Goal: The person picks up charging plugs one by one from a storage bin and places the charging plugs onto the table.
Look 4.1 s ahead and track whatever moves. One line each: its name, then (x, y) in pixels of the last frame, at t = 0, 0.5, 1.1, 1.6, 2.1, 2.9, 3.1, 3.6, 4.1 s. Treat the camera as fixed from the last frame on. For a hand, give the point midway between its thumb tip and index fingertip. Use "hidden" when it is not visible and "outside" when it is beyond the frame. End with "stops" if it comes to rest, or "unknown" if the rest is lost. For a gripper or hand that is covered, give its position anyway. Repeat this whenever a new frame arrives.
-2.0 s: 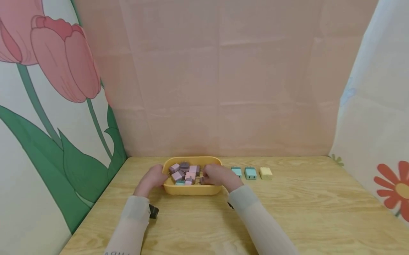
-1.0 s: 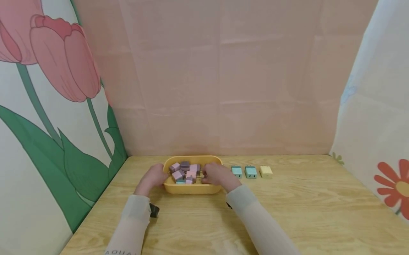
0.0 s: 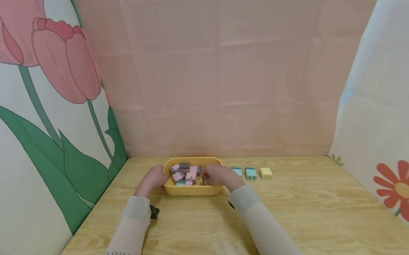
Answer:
purple charging plug: (206, 179) (206, 180) (206, 180) (206, 180) (206, 179) (217, 164) (218, 163) (240, 158) (271, 160)
right hand: (213, 181) (213, 180) (213, 180) (214, 180) (214, 180) (224, 167) (226, 165) (247, 159) (277, 161)

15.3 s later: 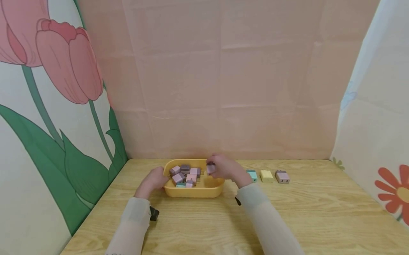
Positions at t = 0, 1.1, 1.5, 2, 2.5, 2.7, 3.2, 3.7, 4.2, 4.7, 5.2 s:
purple charging plug: hidden (238, 176) (240, 179) (240, 184) (239, 188) stops

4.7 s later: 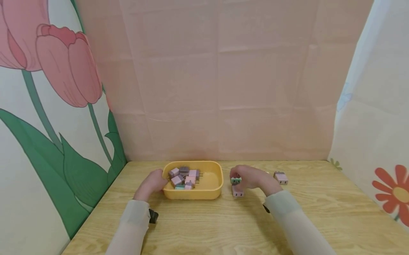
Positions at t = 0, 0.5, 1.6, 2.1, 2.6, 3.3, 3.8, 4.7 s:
purple charging plug: (189, 186) (189, 186) (189, 186) (189, 186) (188, 186) (194, 186) (200, 183) (204, 180)
right hand: (243, 184) (233, 176) (202, 186) (201, 187) (200, 189) (201, 188) (207, 185) (211, 184)

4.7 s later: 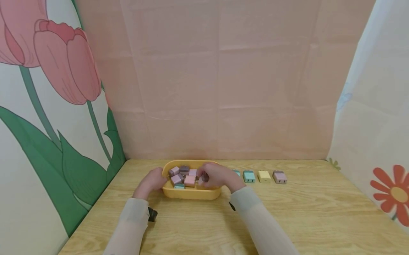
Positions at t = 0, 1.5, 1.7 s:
purple charging plug: (203, 178) (222, 168) (235, 169)
right hand: (210, 182) (228, 164) (242, 167)

